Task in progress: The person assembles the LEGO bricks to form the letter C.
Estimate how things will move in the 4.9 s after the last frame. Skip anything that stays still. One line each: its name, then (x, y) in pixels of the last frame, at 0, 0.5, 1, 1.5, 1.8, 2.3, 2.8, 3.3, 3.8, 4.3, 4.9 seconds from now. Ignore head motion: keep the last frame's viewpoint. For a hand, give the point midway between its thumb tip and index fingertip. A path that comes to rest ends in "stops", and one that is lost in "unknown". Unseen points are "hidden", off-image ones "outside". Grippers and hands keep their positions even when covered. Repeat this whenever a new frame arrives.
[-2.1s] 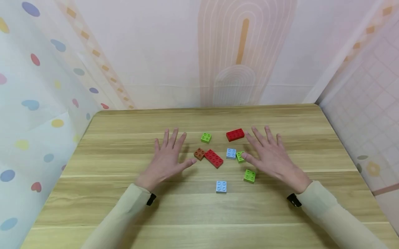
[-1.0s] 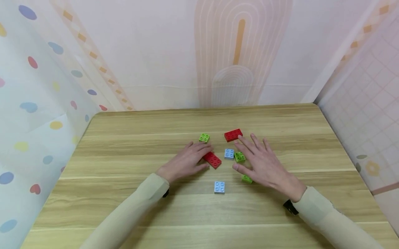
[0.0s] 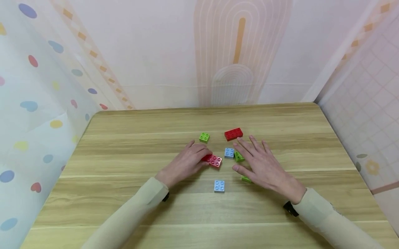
red long brick: (213, 160) (206, 162) (199, 168) (193, 173) (192, 174) (197, 175) (208, 180) (213, 181) stops
light blue square brick: (219, 186) (219, 186) (219, 186) (219, 186) (219, 186) (223, 181) (227, 175) (227, 176) stops
left hand: (201, 159) (195, 162) (188, 168) (183, 173) (181, 174) (186, 175) (197, 180) (203, 182) stops
right hand: (224, 155) (221, 158) (211, 169) (206, 182) (207, 186) (212, 181) (216, 175) (215, 175) (216, 176) stops

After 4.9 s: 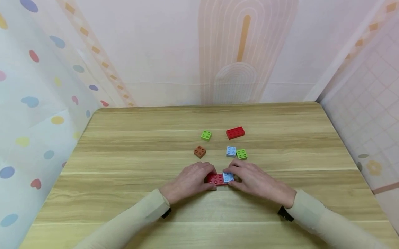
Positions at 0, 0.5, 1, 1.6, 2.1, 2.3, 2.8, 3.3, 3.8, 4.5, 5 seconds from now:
brown square brick: (200, 151) (200, 151) (200, 151) (200, 151) (200, 151) (200, 151) (200, 151) (199, 152) (200, 152) (201, 152) (201, 160)
left hand: (207, 181) (202, 180) (202, 180) (199, 174) (191, 155) (191, 151) (192, 150) (193, 150) (192, 151) (191, 152) (193, 160)

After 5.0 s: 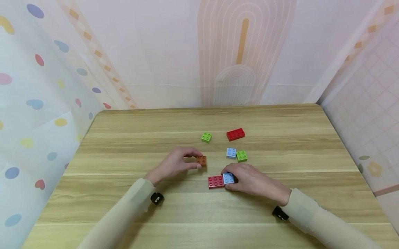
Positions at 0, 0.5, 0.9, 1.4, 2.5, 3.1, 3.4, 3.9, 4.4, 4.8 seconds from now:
red long brick: (217, 182) (217, 181) (217, 182) (218, 181) (218, 181) (218, 181) (218, 181) (223, 181) (224, 178) (224, 178)
brown square brick: (201, 161) (203, 167) (204, 170) (206, 176) (208, 181) (208, 181) (208, 180) (213, 180) stops
left hand: (193, 161) (194, 167) (196, 170) (199, 176) (202, 181) stops

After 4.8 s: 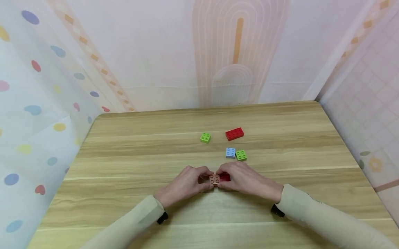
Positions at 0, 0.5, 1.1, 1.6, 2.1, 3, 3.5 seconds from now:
left hand: (203, 180) (199, 169) (192, 141) (195, 134) (196, 132) (197, 138) (196, 138)

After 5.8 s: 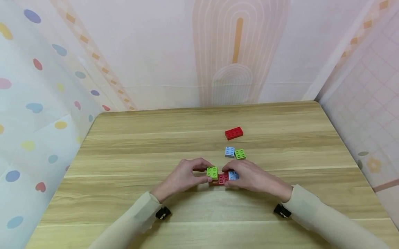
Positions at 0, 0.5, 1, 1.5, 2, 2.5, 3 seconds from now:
right hand: (213, 177) (216, 177) (216, 178) (210, 177) (208, 176) (210, 174) (229, 157)

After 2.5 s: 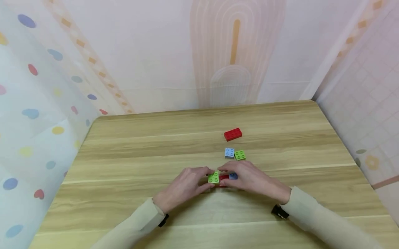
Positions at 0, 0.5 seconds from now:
right hand: (210, 176) (229, 158)

